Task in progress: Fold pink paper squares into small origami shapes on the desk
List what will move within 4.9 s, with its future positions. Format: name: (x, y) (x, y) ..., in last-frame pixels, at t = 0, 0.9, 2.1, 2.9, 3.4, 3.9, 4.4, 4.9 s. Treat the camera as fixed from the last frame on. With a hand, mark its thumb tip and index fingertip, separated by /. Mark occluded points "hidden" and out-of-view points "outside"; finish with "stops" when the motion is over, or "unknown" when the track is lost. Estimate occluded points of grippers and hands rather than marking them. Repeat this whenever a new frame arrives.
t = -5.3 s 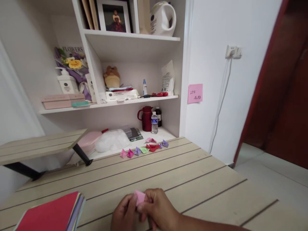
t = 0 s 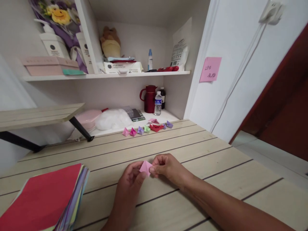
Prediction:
pink folded origami piece: (146, 168) (147, 171) (145, 167) (151, 160) (150, 163) (148, 162) (147, 167) (145, 168)
left hand: (146, 171)/(145, 165) (149, 176)/(147, 186) (147, 174)/(147, 176) (143, 172)/(143, 172) (145, 174)/(147, 169) (144, 170)/(146, 172) (143, 168)/(141, 186) (140, 168)/(136, 186)
right hand: (146, 170)/(153, 171) (146, 170)/(149, 169) (148, 168)/(149, 165) (154, 159)/(155, 160) (152, 161)/(153, 163) (151, 160)/(152, 163) (153, 163)/(150, 166) (153, 166)/(148, 167)

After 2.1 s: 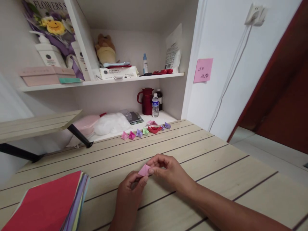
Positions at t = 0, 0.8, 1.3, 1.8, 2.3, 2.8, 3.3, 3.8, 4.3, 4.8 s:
pink folded origami piece: (144, 171) (150, 163) (149, 166) (148, 166) (147, 171) (144, 171) (143, 174) (142, 175) (141, 172) (147, 170)
left hand: (147, 177)/(147, 179) (143, 176)/(143, 175) (145, 177)/(147, 172) (144, 174)/(146, 176) (142, 172)/(141, 190) (140, 171)/(137, 190) (137, 169)/(135, 190) (138, 171)/(134, 190) (139, 171)/(137, 191) (147, 178)/(147, 187)
right hand: (148, 171)/(149, 168) (153, 162)/(155, 163) (151, 164)/(153, 166) (150, 164)/(151, 166) (152, 166)/(150, 169) (153, 169)/(147, 170) (152, 172)/(147, 175) (152, 172)/(146, 174) (148, 177)/(144, 165) (151, 177)/(144, 169)

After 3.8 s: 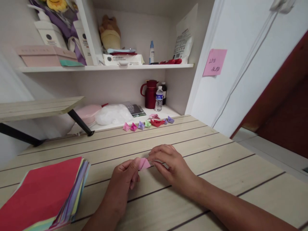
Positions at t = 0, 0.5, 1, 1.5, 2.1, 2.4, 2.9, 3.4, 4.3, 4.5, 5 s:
pink folded origami piece: (144, 164) (143, 161) (149, 160) (142, 158) (151, 160) (151, 161) (154, 165) (152, 168) stops
left hand: (141, 160)/(135, 178) (142, 160)/(138, 179) (150, 167)/(149, 176) (138, 159)/(140, 171) (149, 168)/(148, 164) (145, 166)/(140, 154) (151, 170)/(153, 163) (146, 168)/(149, 164) (145, 169)/(150, 169) (146, 169)/(150, 169) (148, 169)/(150, 172)
right hand: (155, 162)/(148, 163) (150, 166)/(147, 155) (153, 167)/(147, 158) (151, 164)/(149, 149) (155, 160)/(151, 149) (154, 158)/(152, 151) (154, 160)/(151, 154) (154, 164)/(150, 158) (151, 170)/(146, 164) (152, 171)/(147, 167) (152, 170)/(149, 170)

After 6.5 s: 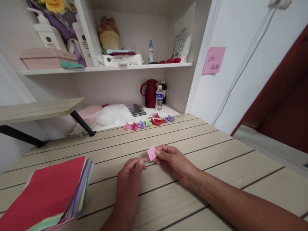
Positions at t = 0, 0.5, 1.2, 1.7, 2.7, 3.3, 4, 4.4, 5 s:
pink folded origami piece: (152, 153) (152, 153) (149, 160) (147, 157) (148, 161) (155, 165) (148, 160) stops
left hand: (144, 160)/(146, 160) (144, 159)/(146, 159) (144, 158)/(149, 162) (139, 156)/(145, 157) (142, 159)/(143, 163) (144, 157)/(151, 170) (148, 162)/(152, 163) (146, 162)/(151, 159) (144, 163)/(148, 159)
right hand: (154, 150)/(155, 156) (154, 150)/(156, 156) (154, 157)/(150, 159) (153, 154)/(148, 157) (153, 152)/(149, 159) (156, 160)/(153, 154) (157, 151)/(152, 154) (154, 161)/(150, 153) (153, 161)/(150, 157)

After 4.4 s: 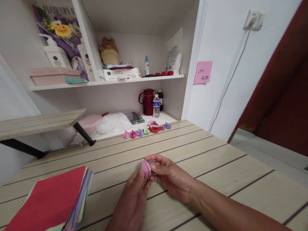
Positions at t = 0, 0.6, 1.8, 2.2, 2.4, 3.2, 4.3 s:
right hand: (151, 168)/(147, 160) (150, 168)/(147, 165) (151, 176)/(144, 168) (154, 176)/(143, 164) (156, 176)/(144, 163) (151, 174)/(144, 164) (153, 173)/(144, 164)

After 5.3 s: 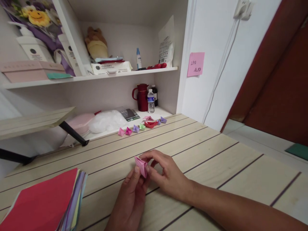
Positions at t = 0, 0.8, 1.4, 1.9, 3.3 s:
pink folded origami piece: (141, 167) (142, 167) (143, 166) (143, 165) (147, 170)
left hand: (139, 166)/(145, 163) (140, 165)/(145, 162) (140, 165)/(145, 160) (141, 165)/(147, 162) (145, 169)/(147, 172)
right hand: (147, 168)/(140, 161) (149, 167)/(139, 164) (148, 167)/(140, 162) (149, 163)/(145, 164) (148, 167)/(147, 169)

